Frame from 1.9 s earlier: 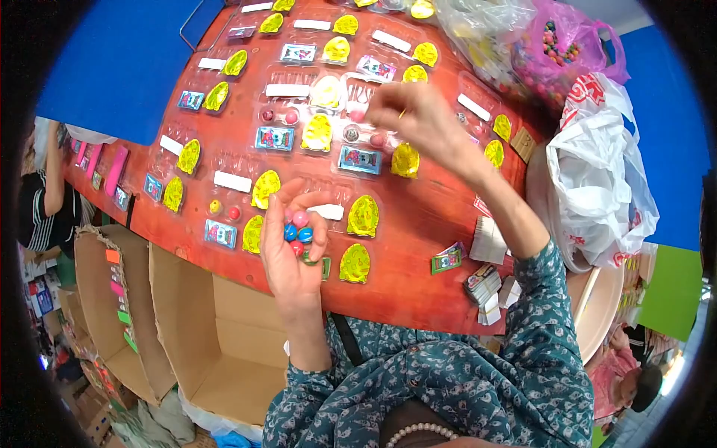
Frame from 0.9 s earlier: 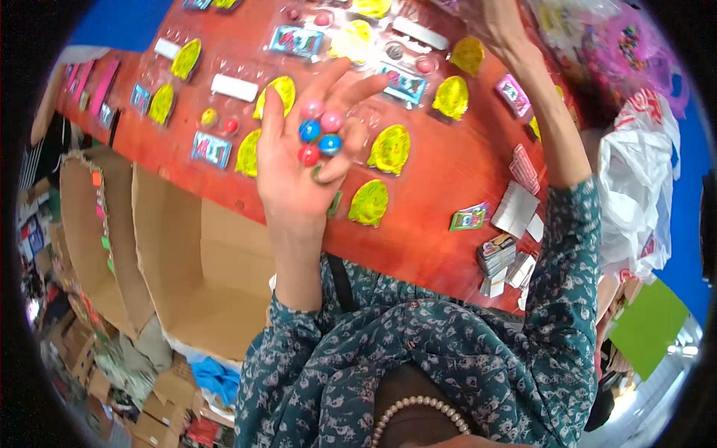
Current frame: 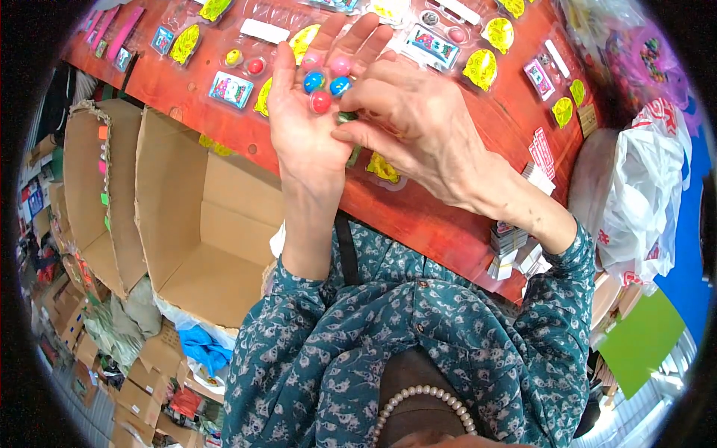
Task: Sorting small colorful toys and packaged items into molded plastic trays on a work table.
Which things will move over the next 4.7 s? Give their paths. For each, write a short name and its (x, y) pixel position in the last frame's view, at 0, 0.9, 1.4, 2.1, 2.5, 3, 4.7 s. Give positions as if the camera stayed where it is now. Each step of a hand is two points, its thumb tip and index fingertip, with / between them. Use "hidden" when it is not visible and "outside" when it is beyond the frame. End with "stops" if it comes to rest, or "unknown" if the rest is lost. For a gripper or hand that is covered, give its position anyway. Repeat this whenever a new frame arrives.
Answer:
green patterned ball: (346, 116) hidden hidden outside outside stops
pink ball: (313, 62) (357, 78) (348, 79) (357, 77) stops
blue globe ball: (339, 86) (365, 107) (354, 107) (363, 107) (367, 107) (367, 106) (374, 111)
pink ball: (339, 66) (370, 89) (361, 89) (369, 88) (373, 89) stops
blue globe ball: (314, 82) (350, 95) (341, 95) (349, 94) stops
red ball: (320, 102) (347, 118) (340, 117) (347, 117) (351, 118) (351, 115) (355, 120)
left hand: (287, 46)/(349, 13) (343, 56)/(371, 57) (336, 60)/(361, 56) (343, 59)/(372, 56) (348, 60)/(377, 57) (350, 60)/(379, 57) (342, 59)/(378, 56)
right hand: (356, 138)/(351, 110) outside outside outside outside outside outside

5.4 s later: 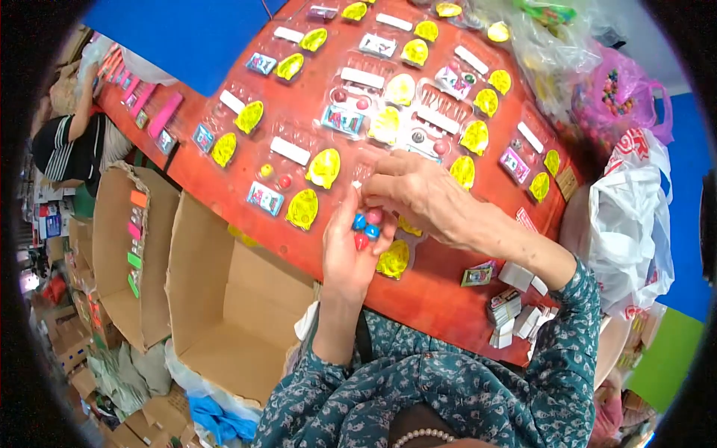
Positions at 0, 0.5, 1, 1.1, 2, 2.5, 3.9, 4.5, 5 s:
pink ball: (372, 187) (375, 182) (332, 0) hidden hidden hidden hidden hidden hidden
blue globe ball: (372, 232) (374, 222) (261, 220) (256, 221) (248, 175) (246, 182) outside hidden hidden
pink ball: (374, 216) (377, 205) (256, 196) (250, 192) (245, 156) (244, 167) (255, 159) (243, 171) (244, 160)
blue globe ball: (358, 222) (362, 212) (246, 220) (243, 220) (233, 175) (233, 173) (251, 183) (242, 198) (249, 182)
red ball: (361, 241) (364, 234) (255, 234) (250, 234) (240, 189) (240, 198) (252, 198) (242, 211) (242, 200)
left hand: (347, 189)/(369, 197) (352, 182)/(374, 186) (231, 199)/(260, 173) (230, 202)/(253, 176) (209, 159)/(240, 124) (210, 165)/(236, 133) (235, 164)/(250, 149) (213, 187)/(233, 159) (209, 167)/(243, 134)
right hand: (384, 218)/(389, 205) (389, 171)/(393, 171) outside outside (300, 20)/(303, 18) (252, 170)/(240, 159) outside outside (254, 148)/(251, 144)

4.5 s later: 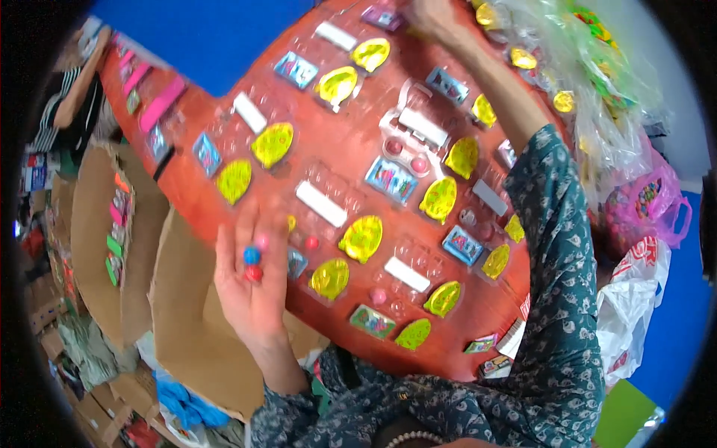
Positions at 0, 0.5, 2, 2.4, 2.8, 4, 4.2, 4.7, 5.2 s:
pink ball: (262, 241) (246, 251) hidden hidden hidden (285, 56) stops
blue globe ball: (252, 256) (268, 234) (259, 260) (261, 232) (267, 254) hidden hidden (276, 221) hidden
red ball: (253, 273) (254, 261) (253, 283) (254, 262) (266, 274) (274, 278) (279, 278) (273, 278) (270, 277)
left hand: (214, 234)/(243, 205) (211, 214)/(258, 175) (227, 234)/(253, 204) (210, 219)/(249, 181) (223, 223)/(266, 191) (262, 235)/(268, 203) (265, 232)/(271, 205) (249, 235)/(263, 221) (243, 231)/(264, 213)
right hand: outside/(400, 3) (277, 211)/(273, 201) (309, 47)/(302, 40) (261, 204)/(257, 196) (277, 260)/(262, 257) (289, 240)/(283, 225) (289, 234)/(280, 220) (282, 242)/(281, 229) (296, 219)/(291, 209)

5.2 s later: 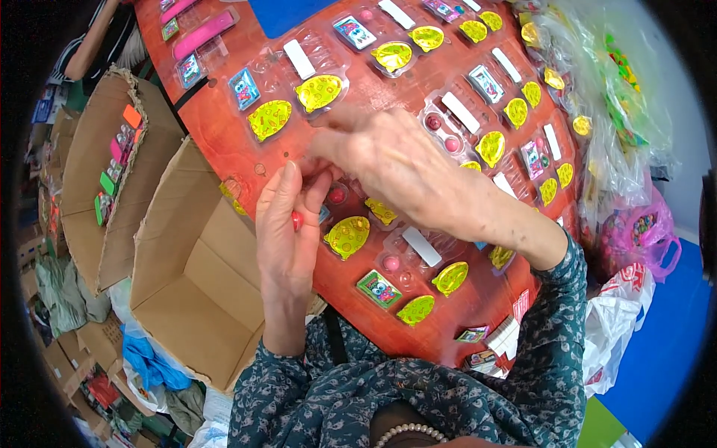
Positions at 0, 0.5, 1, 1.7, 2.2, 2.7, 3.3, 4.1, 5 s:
red ball: (297, 221) (308, 211) (304, 218) (259, 228) (268, 214) hidden hidden hidden (268, 70)
left hand: (280, 167)/(306, 154) (303, 157)/(323, 140) (284, 167)/(300, 163) (236, 181)/(257, 176) (244, 167)/(282, 146) (256, 165)/(299, 148) (216, 171)/(232, 151) (232, 150)/(247, 133) (235, 198)/(247, 181)
right hand: (341, 165)/(338, 154) (314, 138)/(318, 136) (346, 151)/(339, 140) (380, 18)/(378, 14) (396, 17)/(390, 13) (315, 232)/(293, 219) (283, 47)/(282, 46) (396, 103)/(401, 94) (634, 199)/(638, 189)

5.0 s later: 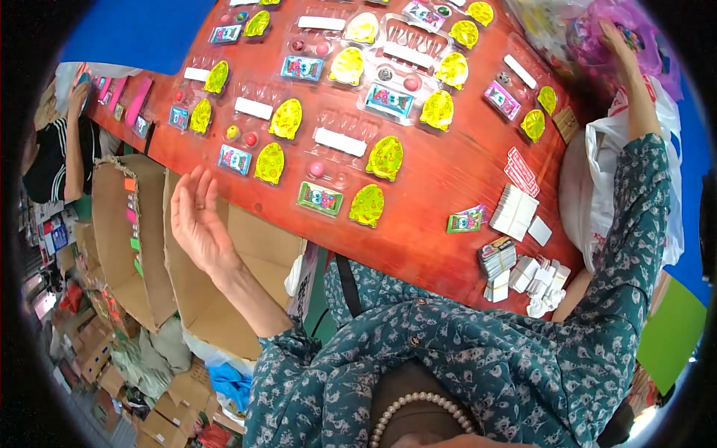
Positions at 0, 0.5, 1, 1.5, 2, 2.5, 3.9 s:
handful of colorful balls: hidden hidden (618, 30) (551, 82) (405, 194) (380, 175) (311, 132)
pink ball: hidden hidden hidden hidden hidden (390, 145) (316, 92)
left hand: (180, 188)/(187, 174) (216, 179)/(224, 165) (313, 162)/(327, 152) (409, 135)/(455, 128) (387, 142)/(410, 140) (365, 135)/(385, 125) (291, 95)/(312, 92)
right hand: (585, 7)/outside outside (615, 26)/(608, 21) (441, 171)/(434, 147) (410, 190)/(404, 175) (397, 155)/(406, 127) (321, 79)/(328, 91)

